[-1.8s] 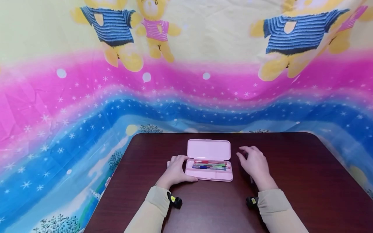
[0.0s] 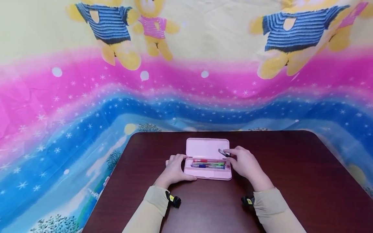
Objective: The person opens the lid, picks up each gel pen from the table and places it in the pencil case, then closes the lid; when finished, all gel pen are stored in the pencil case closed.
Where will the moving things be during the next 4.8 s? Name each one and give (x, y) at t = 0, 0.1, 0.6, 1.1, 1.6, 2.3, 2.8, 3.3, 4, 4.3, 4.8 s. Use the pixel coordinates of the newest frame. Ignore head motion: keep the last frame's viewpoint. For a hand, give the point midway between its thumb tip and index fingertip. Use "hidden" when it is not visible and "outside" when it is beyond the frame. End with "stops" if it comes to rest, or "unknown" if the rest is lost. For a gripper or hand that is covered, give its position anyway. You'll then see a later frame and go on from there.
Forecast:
black gel pen: (226, 154) (220, 156) (205, 160) (202, 162) (200, 163) (201, 163) (206, 163) (206, 163) (206, 163) (206, 163) hidden
pink pencil case with hinged lid: (208, 159) (208, 159) (208, 159) (208, 159) (208, 159) (208, 159) (208, 159) (208, 158) (207, 161) (208, 163) (207, 166)
right hand: (228, 156) (221, 157) (206, 161) (203, 162) (200, 163) (200, 163) (206, 149) (224, 137) (222, 144) (222, 149) (219, 164)

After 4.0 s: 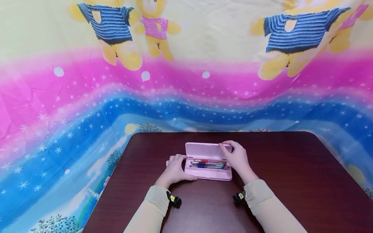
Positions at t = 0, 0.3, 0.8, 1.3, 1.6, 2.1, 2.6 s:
right hand: (223, 145) (223, 149) (219, 164) (218, 173) (217, 175) stops

